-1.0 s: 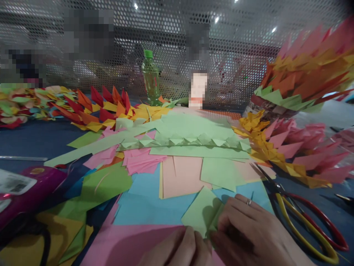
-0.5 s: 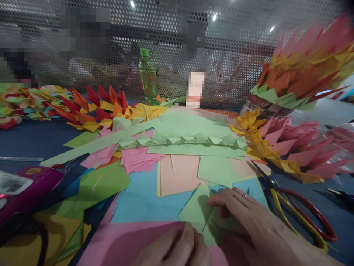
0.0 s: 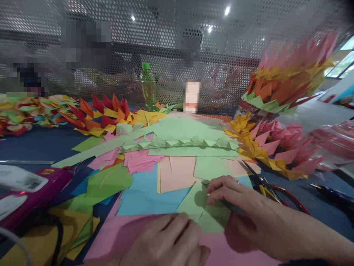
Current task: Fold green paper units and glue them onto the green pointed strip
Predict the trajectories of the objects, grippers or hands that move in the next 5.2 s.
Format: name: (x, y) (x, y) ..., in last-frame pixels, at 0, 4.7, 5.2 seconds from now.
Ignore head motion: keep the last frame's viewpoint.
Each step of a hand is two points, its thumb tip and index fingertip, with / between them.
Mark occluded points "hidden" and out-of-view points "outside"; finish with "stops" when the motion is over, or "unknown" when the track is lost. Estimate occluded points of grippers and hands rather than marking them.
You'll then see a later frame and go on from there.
light green origami paper square: (205, 208) (215, 223) (217, 226)
right hand: (247, 220)/(211, 206) (221, 209)/(211, 198) (231, 212)/(220, 227)

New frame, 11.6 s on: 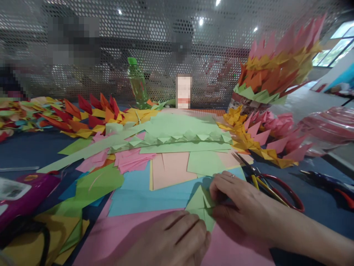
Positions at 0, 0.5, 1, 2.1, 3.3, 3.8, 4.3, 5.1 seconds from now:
light green origami paper square: (201, 208) (202, 209) (201, 210) (204, 219) (203, 216) (204, 216) (207, 220) (205, 209)
right hand: (218, 206)/(219, 205) (225, 209)/(213, 203) (214, 222)/(209, 226) (223, 227)/(225, 255) (218, 246)/(228, 260) (222, 241)/(237, 259) (228, 214)/(203, 214) (221, 216)/(214, 225)

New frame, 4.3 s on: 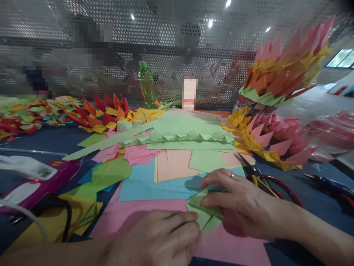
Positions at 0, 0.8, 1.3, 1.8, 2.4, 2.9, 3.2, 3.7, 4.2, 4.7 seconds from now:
light green origami paper square: (205, 211) (204, 201) (204, 200) (204, 201) (205, 199) (205, 198) (207, 200) (211, 204) (208, 202) (204, 204)
left hand: (199, 251)/(205, 245) (195, 239)/(207, 221) (190, 225)/(201, 221) (191, 224)/(199, 219) (197, 235)/(203, 225) (197, 231)/(201, 223) (196, 228)/(200, 222) (199, 252)/(205, 223) (193, 231)/(206, 216) (200, 243)/(206, 225)
right hand: (225, 209)/(201, 206) (218, 209)/(211, 216) (219, 209)/(219, 225) (220, 212)/(221, 228) (221, 218)/(227, 230) (221, 239)/(230, 232) (222, 235)/(233, 232) (226, 205)/(214, 208) (226, 204)/(220, 211) (220, 210)/(215, 220)

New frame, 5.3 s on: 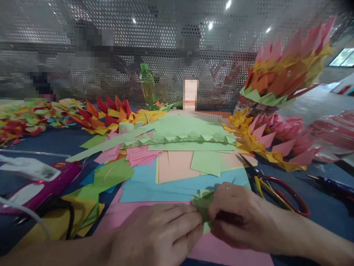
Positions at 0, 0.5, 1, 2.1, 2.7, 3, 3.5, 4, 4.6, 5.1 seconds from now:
light green origami paper square: (204, 206) (203, 206) (205, 206) (206, 206) (207, 207) (206, 205) (208, 208) (213, 211) (207, 201) (204, 205)
left hand: (201, 247)/(205, 232) (201, 236)/(205, 233) (197, 236)/(205, 233) (202, 240)/(212, 233) (204, 240)/(209, 232) (204, 242)/(209, 233) (201, 244)/(206, 237) (200, 248)/(206, 237) (196, 243)/(212, 220) (202, 248)/(205, 226)
right hand: (220, 218)/(214, 226) (221, 219)/(215, 227) (221, 221)/(220, 239) (226, 221)/(226, 241) (232, 223)/(224, 241) (230, 228)/(220, 242) (230, 240)/(237, 246) (228, 206)/(208, 207) (223, 207)/(219, 217) (219, 213)/(217, 225)

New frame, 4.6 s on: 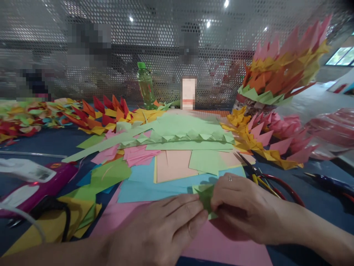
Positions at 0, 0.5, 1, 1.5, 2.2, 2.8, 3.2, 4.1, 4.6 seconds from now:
light green origami paper square: (205, 199) (202, 204) (202, 204) (204, 204) (204, 205) (205, 204) (205, 203) (205, 206) (210, 211)
left hand: (194, 242)/(209, 219) (200, 247)/(203, 225) (200, 235)/(204, 234) (194, 232)/(202, 229) (198, 234)/(207, 228) (199, 238)/(206, 228) (200, 241)/(205, 234) (197, 233)/(200, 232) (192, 234)/(202, 229)
right hand: (221, 206)/(216, 216) (217, 211)/(215, 224) (219, 212)/(218, 227) (222, 219)/(226, 238) (220, 220)/(228, 240) (230, 216)/(214, 228) (221, 234)/(230, 239) (230, 223)/(215, 223) (218, 204)/(199, 187)

